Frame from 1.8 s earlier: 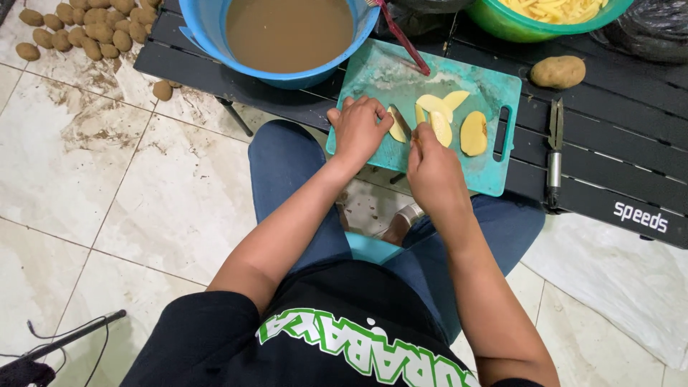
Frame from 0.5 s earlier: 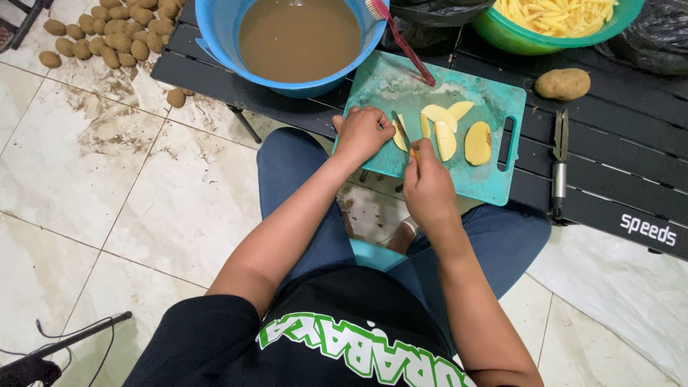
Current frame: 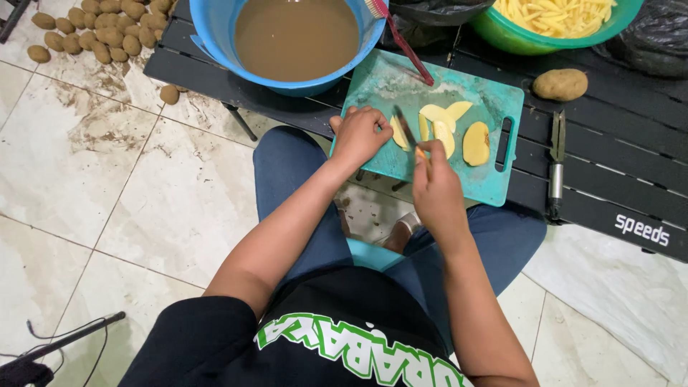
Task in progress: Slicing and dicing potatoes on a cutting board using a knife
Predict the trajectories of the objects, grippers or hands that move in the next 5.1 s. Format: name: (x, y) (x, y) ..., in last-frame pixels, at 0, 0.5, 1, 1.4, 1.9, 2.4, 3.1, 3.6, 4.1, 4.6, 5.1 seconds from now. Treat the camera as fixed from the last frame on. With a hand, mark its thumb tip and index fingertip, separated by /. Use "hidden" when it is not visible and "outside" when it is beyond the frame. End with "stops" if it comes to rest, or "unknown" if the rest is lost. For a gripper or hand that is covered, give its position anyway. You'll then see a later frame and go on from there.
orange-handled knife: (416, 148) (442, 162) (428, 173) (412, 168) (407, 165) (407, 158) (417, 181) (422, 202) (419, 194) (405, 178) (434, 205)
bunch of potato sticks: (399, 133) (401, 137) (398, 139) (398, 138) (400, 140) (401, 140) (403, 148) (403, 148) (401, 147) (392, 148) (395, 143)
left hand: (389, 132)/(383, 134) (390, 143)/(385, 140) (389, 136)/(391, 130) (390, 143)/(386, 137) (392, 143)/(387, 138) (394, 143)/(388, 138) (395, 153)/(389, 148) (395, 152)/(389, 148) (392, 153)/(385, 148) (384, 151)/(379, 147) (382, 146)/(384, 141)
right hand: (420, 163)/(417, 148) (450, 176)/(447, 163) (437, 184)/(432, 171) (415, 180)/(412, 165) (407, 175)/(406, 162) (408, 176)/(408, 158) (416, 194)/(420, 173) (422, 220)/(425, 198) (422, 209)/(421, 194) (407, 191)/(410, 177) (446, 219)/(444, 205)

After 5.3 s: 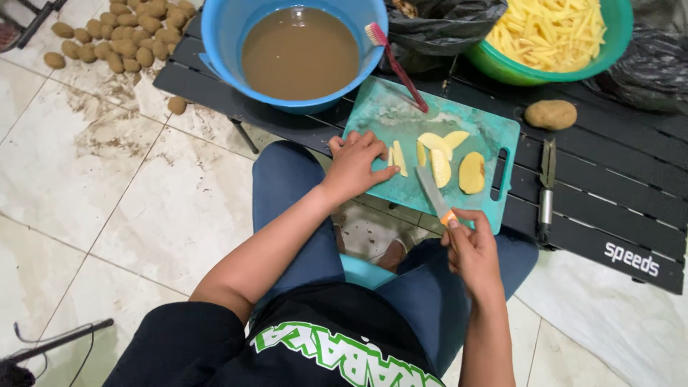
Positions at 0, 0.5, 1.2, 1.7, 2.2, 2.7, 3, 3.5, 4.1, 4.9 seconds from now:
orange-handled knife: (445, 214) (428, 209) (431, 219) (446, 227) (445, 228) (447, 231) (449, 231) (458, 236) (463, 235) (440, 204)
bunch of potato sticks: (396, 158) (412, 156) (411, 152) (409, 140) (406, 151) (407, 161) (412, 166) (519, 41) hidden hidden
blemished potato wedge: (421, 154) (421, 154) (421, 154) (421, 154) (421, 154) (421, 154) (421, 154) (421, 154) (421, 154) (393, 160)
left hand: (394, 170)/(380, 160) (412, 171)/(400, 155) (405, 162)/(400, 144) (410, 149)/(403, 136) (407, 161)/(398, 148) (406, 167)/(399, 156) (402, 173)/(404, 163) (508, 60)/(526, 23) (535, 64)/(542, 45) (383, 159)/(383, 141)
right hand: (456, 222)/(455, 211) (437, 214)/(435, 207) (443, 227)/(439, 217) (459, 236)/(451, 227) (458, 237)/(452, 226) (460, 239)/(454, 228) (463, 240)/(456, 229) (470, 247)/(462, 235) (477, 246)/(472, 235) (444, 216)/(443, 203)

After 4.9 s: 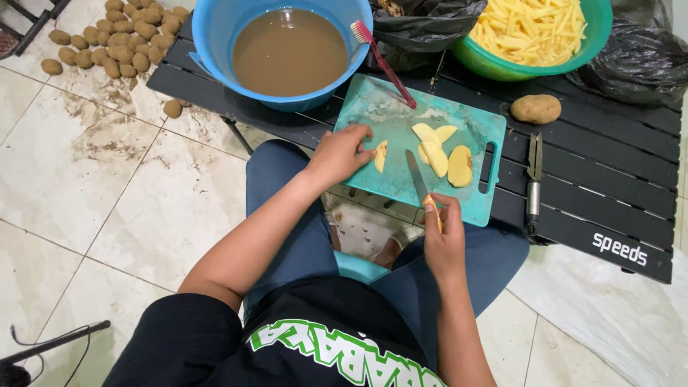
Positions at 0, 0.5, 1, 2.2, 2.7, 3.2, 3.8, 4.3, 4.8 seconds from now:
orange-handled knife: (426, 198) (428, 201) (422, 182) (408, 191) (409, 200) (410, 203) (410, 202) (414, 200) (436, 191)
blemished potato wedge: (381, 156) (376, 157) (384, 174) (387, 156) (399, 154) (399, 156) (397, 154) (398, 159) (391, 160)
left hand: (371, 155)/(371, 138) (379, 171)/(370, 151) (391, 189)/(389, 178) (384, 165)/(390, 145) (386, 171)/(394, 164) (385, 170)/(391, 165) (383, 170)/(392, 162) (385, 173)/(394, 167) (381, 172)/(390, 161)
right hand: (430, 209)/(429, 197) (432, 212)/(432, 200) (416, 192)/(428, 187) (403, 206)/(412, 191) (409, 209)/(413, 204) (409, 213)/(415, 208) (409, 210)/(415, 207) (411, 208)/(419, 205) (434, 198)/(441, 196)

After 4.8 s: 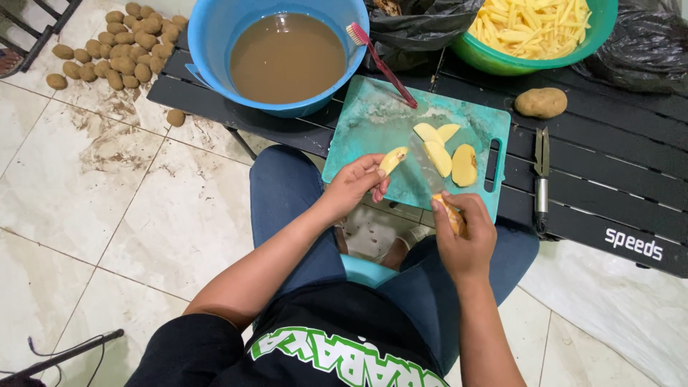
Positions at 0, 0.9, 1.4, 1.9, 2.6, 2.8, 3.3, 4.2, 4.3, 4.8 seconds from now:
orange-handled knife: (439, 191) (421, 205) (418, 203) (415, 199) (412, 178) (432, 171) (408, 199) (407, 185) (411, 193) (412, 193)
right hand: (436, 198)/(444, 197) (418, 214)/(427, 212) (416, 214)/(424, 210) (412, 209)/(420, 207) (411, 185)/(419, 184) (430, 179)/(438, 178) (407, 208)/(414, 204) (404, 193)/(413, 190) (409, 201)/(416, 198) (410, 200)/(419, 197)

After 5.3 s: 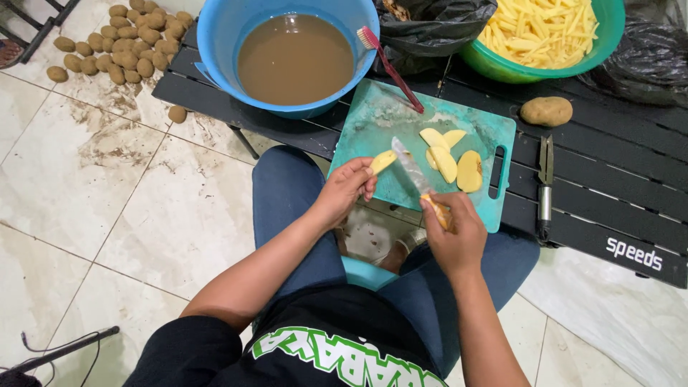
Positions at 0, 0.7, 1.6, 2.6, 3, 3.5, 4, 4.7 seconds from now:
orange-handled knife: (425, 191) (406, 197) (411, 198) (410, 183) (444, 162) (440, 159) (427, 40) (423, 103)
left hand: (371, 170)/(381, 161) (377, 174)/(387, 166) (378, 173)/(387, 160) (380, 175)/(390, 161) (379, 175)/(388, 163) (376, 164)/(375, 141) (398, 150)/(404, 133) (376, 176)/(381, 169)
right hand: (422, 200)/(432, 198) (402, 206)/(411, 203) (410, 204)/(418, 202) (409, 190)/(417, 190) (440, 170)/(449, 169) (437, 175)/(452, 168) (439, 51)/(444, 53) (441, 111)/(444, 110)

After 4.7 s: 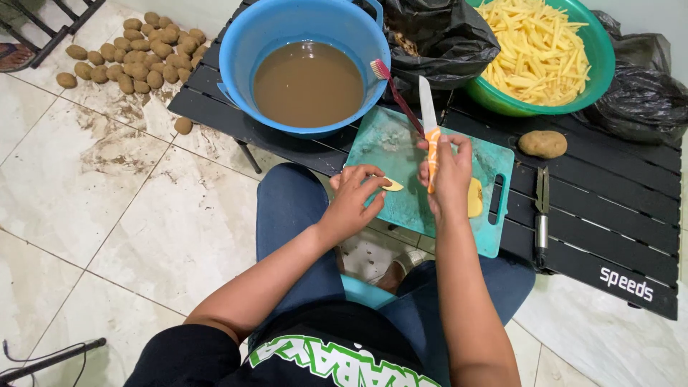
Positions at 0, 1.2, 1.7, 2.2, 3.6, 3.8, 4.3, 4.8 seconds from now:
orange-handled knife: (431, 129) (432, 217) (422, 197) (435, 198) (425, 175) (422, 187) (443, 217) (420, 181)
blemished potato wedge: (391, 185) (399, 175) stops
left hand: (384, 195)/(389, 188) (394, 171)/(392, 165) (400, 173)/(392, 169) (409, 180)/(396, 164) (401, 181)/(401, 164) stops
right hand: (447, 138)/(450, 137) (439, 230)/(442, 220) (424, 209)/(426, 195) (437, 212)/(439, 198) (422, 192)/(420, 184) (423, 196)/(420, 190) (443, 229)/(439, 218) (421, 189)/(418, 182)

